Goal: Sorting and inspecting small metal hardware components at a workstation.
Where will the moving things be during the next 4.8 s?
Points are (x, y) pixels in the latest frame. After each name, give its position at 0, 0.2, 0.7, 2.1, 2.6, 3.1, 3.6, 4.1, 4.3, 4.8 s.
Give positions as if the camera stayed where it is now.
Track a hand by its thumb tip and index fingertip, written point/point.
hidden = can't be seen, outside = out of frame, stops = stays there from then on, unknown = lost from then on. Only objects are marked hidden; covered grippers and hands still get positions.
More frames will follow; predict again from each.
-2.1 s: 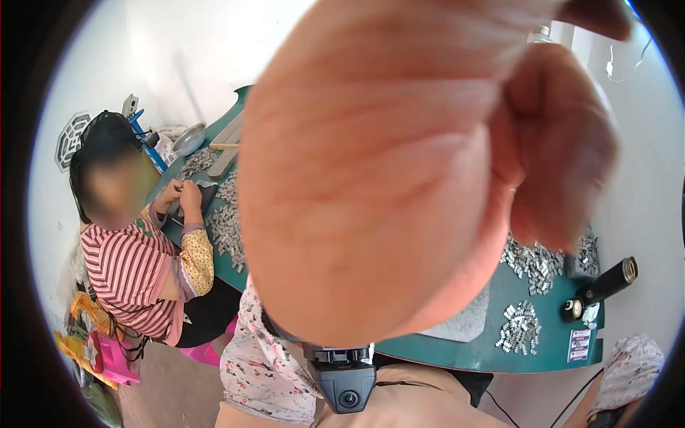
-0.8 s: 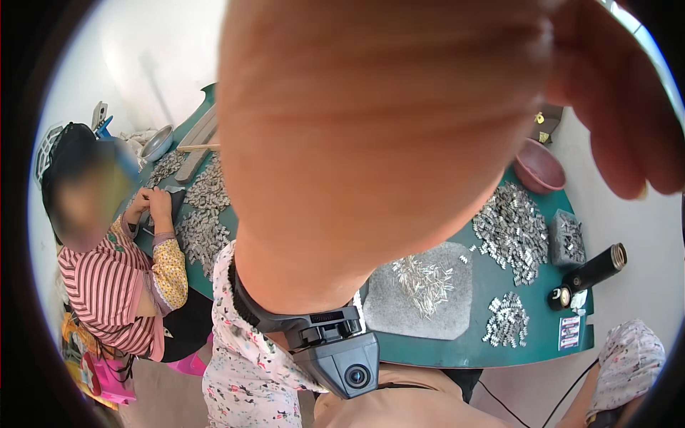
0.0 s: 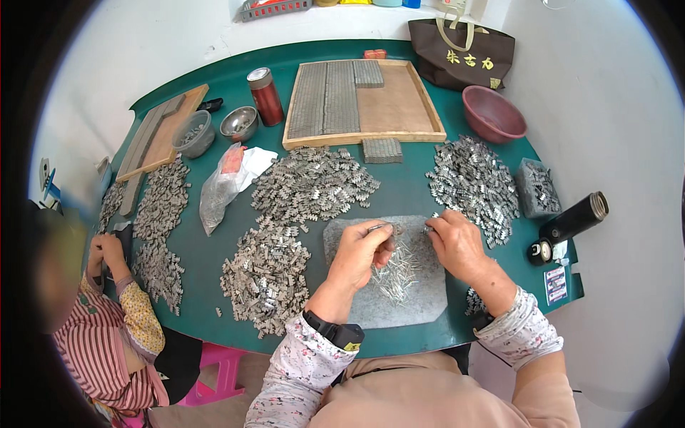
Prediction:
metal link watch band: (376, 228) (374, 230) (375, 233) (389, 240) (368, 227) (371, 234) (393, 243) (393, 246) (394, 256) (390, 246)
left hand: (389, 226)/(395, 234) (381, 229)/(392, 235) (386, 234)/(394, 236) (400, 244)/(404, 241) (381, 228)/(384, 227) (385, 234)/(387, 234) (402, 248)/(404, 245) stops
right hand: (435, 234)/(433, 225) (431, 235)/(429, 227) (439, 231)/(436, 226) (412, 247)/(417, 240) (432, 245)/(431, 239) (421, 254)/(417, 249) (421, 246)/(415, 238) (419, 248)/(416, 239) (416, 254)/(415, 247) (407, 262)/(410, 242)

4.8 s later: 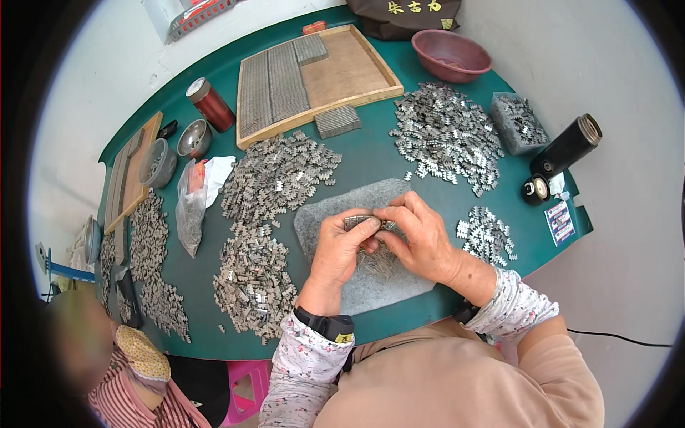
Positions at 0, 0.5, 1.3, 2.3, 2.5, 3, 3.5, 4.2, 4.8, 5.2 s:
metal link watch band: (364, 220) (355, 213) (349, 209) (332, 205) (332, 205) (343, 207) (349, 210) (353, 211) stops
left hand: (376, 217)/(380, 217) (374, 213)/(376, 221) (367, 211)/(368, 207) (349, 203)/(352, 199) (347, 202)/(351, 198) (357, 207)/(361, 201) (365, 211)/(369, 205) (369, 214)/(373, 208) stops
right hand: (386, 233)/(382, 211) (399, 202)/(401, 190) (409, 182)/(413, 175) (403, 195)/(402, 191) (389, 209)/(390, 205) (391, 213)/(388, 203) (389, 203)/(385, 194) (377, 199)/(375, 198) (378, 202)/(379, 202) (377, 211)/(379, 204)

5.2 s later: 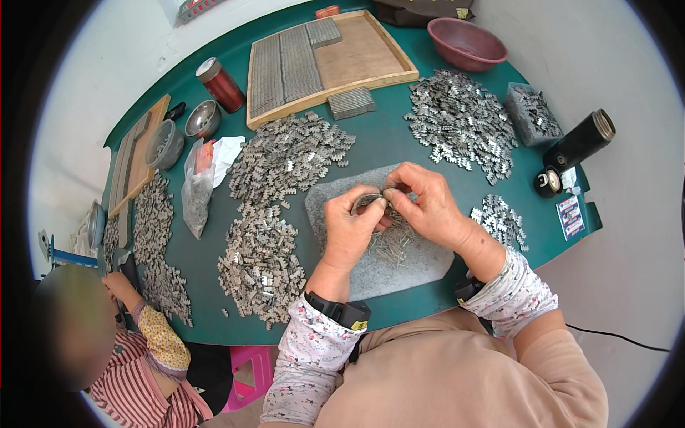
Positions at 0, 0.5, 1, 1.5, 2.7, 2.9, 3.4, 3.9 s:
metal link watch band: (366, 198) (363, 190) (360, 194) (360, 189) (360, 194) (366, 195) (351, 189) (339, 188)
left hand: (382, 199)/(386, 196) (376, 190)/(379, 197) (378, 190)/(383, 189) (357, 184)/(377, 187) (381, 190)/(382, 189) (387, 195)/(387, 189) (368, 189)/(371, 183) (357, 182)/(360, 180)
right hand: (392, 194)/(394, 187) (389, 205)/(391, 186) (436, 160)/(438, 156) (449, 170)/(442, 164) (420, 191)/(419, 183) (408, 196)/(409, 184) (404, 184)/(402, 177) (403, 195)/(402, 189)

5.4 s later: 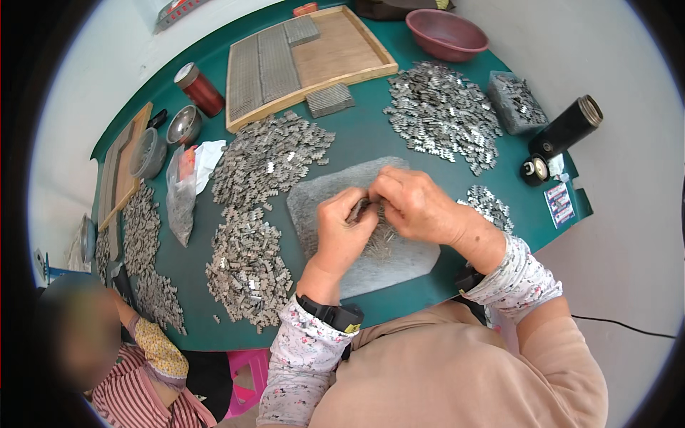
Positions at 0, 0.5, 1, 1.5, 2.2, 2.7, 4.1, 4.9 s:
metal link watch band: (359, 208) (342, 200) (351, 209) (341, 202) (328, 199) (349, 200) (336, 192) (339, 194)
left hand: (367, 203)/(370, 198) (362, 196)/(366, 192) (368, 205)/(370, 203) (365, 193)/(366, 192) (356, 191)/(357, 189) (373, 198)/(372, 194) (357, 189)/(359, 182) (360, 193)/(364, 190)
right hand: (387, 202)/(380, 193) (374, 213)/(377, 193) (384, 226)/(385, 204) (468, 190)/(478, 188) (476, 199)/(477, 191) (447, 198)/(444, 188) (408, 231)/(410, 228) (407, 226)/(405, 220)

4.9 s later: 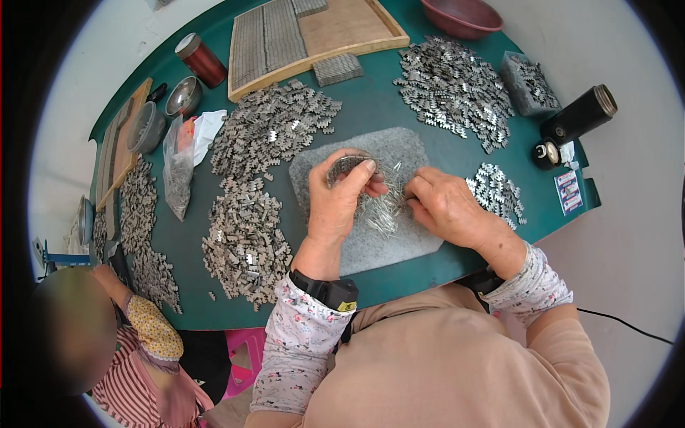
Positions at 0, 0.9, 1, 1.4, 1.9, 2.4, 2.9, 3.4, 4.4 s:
metal link watch band: (347, 164) (373, 174) (373, 175) (375, 176) (375, 176) (362, 172) (351, 156) (341, 85) (338, 78)
left hand: (370, 163)/(374, 161) (393, 182)/(394, 177) (394, 183)/(395, 178) (395, 185)/(397, 180) (391, 186)/(395, 182) (372, 167)/(381, 167) (363, 156)/(367, 150) (332, 95)/(321, 90) (245, 179)/(241, 185)
right hand: (417, 202)/(415, 194) (419, 174)/(422, 167) (419, 175)/(422, 168) (420, 178)/(423, 169) (405, 186)/(408, 172) (397, 186)/(396, 161) (382, 158)/(384, 144) (361, 86)/(366, 79) (318, 234)/(317, 227)

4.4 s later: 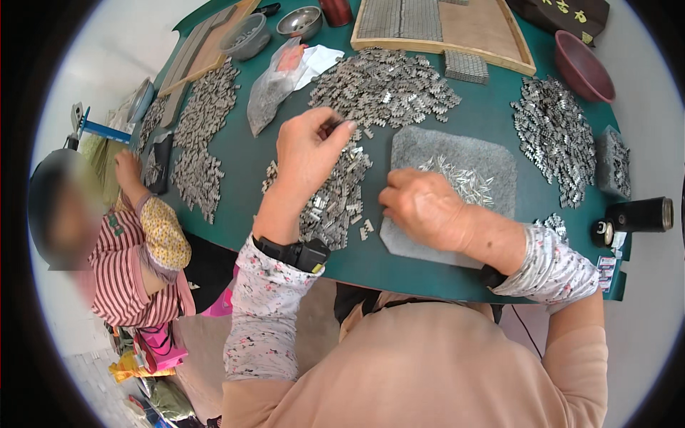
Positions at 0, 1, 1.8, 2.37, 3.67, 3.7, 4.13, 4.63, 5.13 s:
short metal link band section: (333, 124) (423, 165) (404, 121) (422, 131) (410, 128) (412, 127) (419, 128) (429, 137) (435, 138)
left hand: (349, 126)/(340, 130) (421, 151)/(434, 159) (404, 123)/(410, 120) (425, 136)/(427, 131) (414, 126)/(417, 130) (416, 127)/(418, 130) (421, 129)/(425, 130) (433, 141)/(435, 138) (437, 141)/(440, 139)
right hand: (395, 208)/(397, 201) (436, 168)/(438, 159) (437, 119)/(444, 112) (447, 138)/(439, 127) (444, 126)/(448, 119) (445, 126)/(448, 120) (470, 151)/(463, 143) (453, 149)/(456, 140) (450, 145)/(448, 138)

